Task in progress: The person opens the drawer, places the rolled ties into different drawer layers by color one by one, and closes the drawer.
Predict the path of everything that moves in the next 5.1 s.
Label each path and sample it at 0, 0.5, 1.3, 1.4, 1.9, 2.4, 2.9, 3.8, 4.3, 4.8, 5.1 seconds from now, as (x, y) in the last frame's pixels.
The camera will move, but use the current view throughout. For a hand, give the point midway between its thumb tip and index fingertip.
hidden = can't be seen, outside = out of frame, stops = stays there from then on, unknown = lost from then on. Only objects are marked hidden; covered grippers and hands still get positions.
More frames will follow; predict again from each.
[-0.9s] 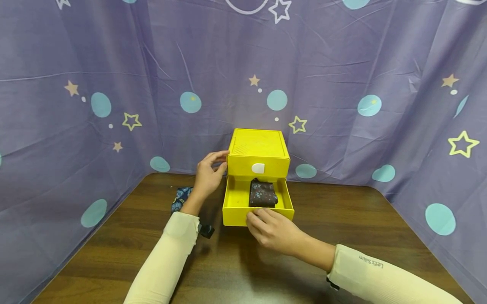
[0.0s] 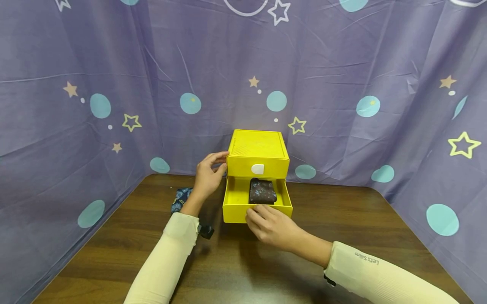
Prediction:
yellow drawer with white handle: (257, 205) (257, 203) (257, 201) (257, 200) (256, 199) (256, 197) (256, 195) (256, 193) (256, 191) stops
right hand: (245, 217) (245, 215) (244, 211) (244, 210) (244, 208) (244, 205) (244, 203) (244, 198) (244, 195) stops

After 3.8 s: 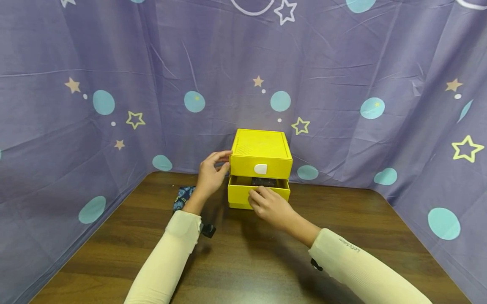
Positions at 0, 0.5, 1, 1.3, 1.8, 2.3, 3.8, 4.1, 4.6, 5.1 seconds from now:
right hand: (247, 197) (247, 194) (248, 192) (247, 191) (248, 191) (247, 189) (246, 188) (253, 176) (278, 158) (286, 162)

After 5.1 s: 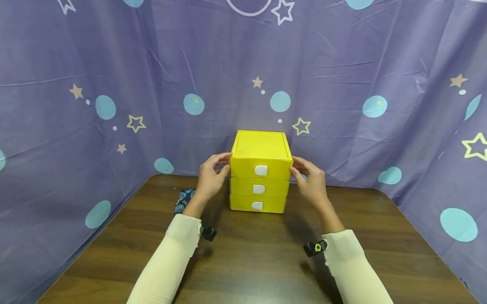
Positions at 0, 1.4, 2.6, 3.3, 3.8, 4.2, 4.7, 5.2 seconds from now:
left hand: (226, 159) (240, 168) (258, 214) (255, 214) (255, 213) (255, 213) (256, 215) (256, 218)

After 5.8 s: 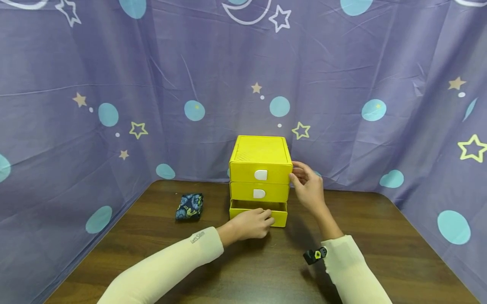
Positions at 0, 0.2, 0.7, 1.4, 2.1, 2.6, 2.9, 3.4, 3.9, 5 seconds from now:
yellow drawer with white handle: (258, 214) (258, 215) (258, 216) (259, 219) (259, 222) (258, 224) (259, 225) (260, 227) (259, 229) (259, 233)
left hand: (258, 226) (259, 227) (258, 230) (259, 236) (262, 240) (261, 244) (261, 248) (262, 252) (261, 257) (261, 268)

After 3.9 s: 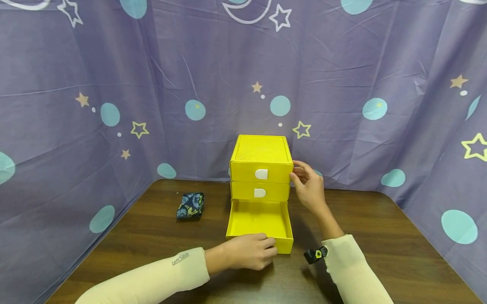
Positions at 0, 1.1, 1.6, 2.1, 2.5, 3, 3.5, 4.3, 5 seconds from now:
rolled blue floral tie: (190, 206) (190, 206) (190, 206) (190, 206) (190, 206) (190, 206) (190, 206) (195, 204) (201, 202)
left hand: (262, 256) (262, 267) (267, 267) (258, 238) (237, 221) (210, 213) (191, 211) (190, 208) (196, 203)

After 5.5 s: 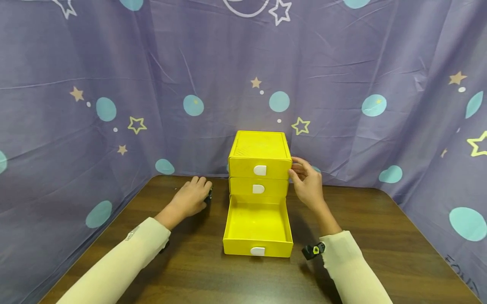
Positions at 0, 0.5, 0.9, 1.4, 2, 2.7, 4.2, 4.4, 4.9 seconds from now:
rolled blue floral tie: (205, 196) (215, 197) (231, 200) (249, 206) (260, 213) (260, 214) (258, 209) stops
left hand: (201, 197) (209, 201) (221, 204) (235, 208) (249, 213) (253, 215) (258, 218) (260, 220) (263, 239)

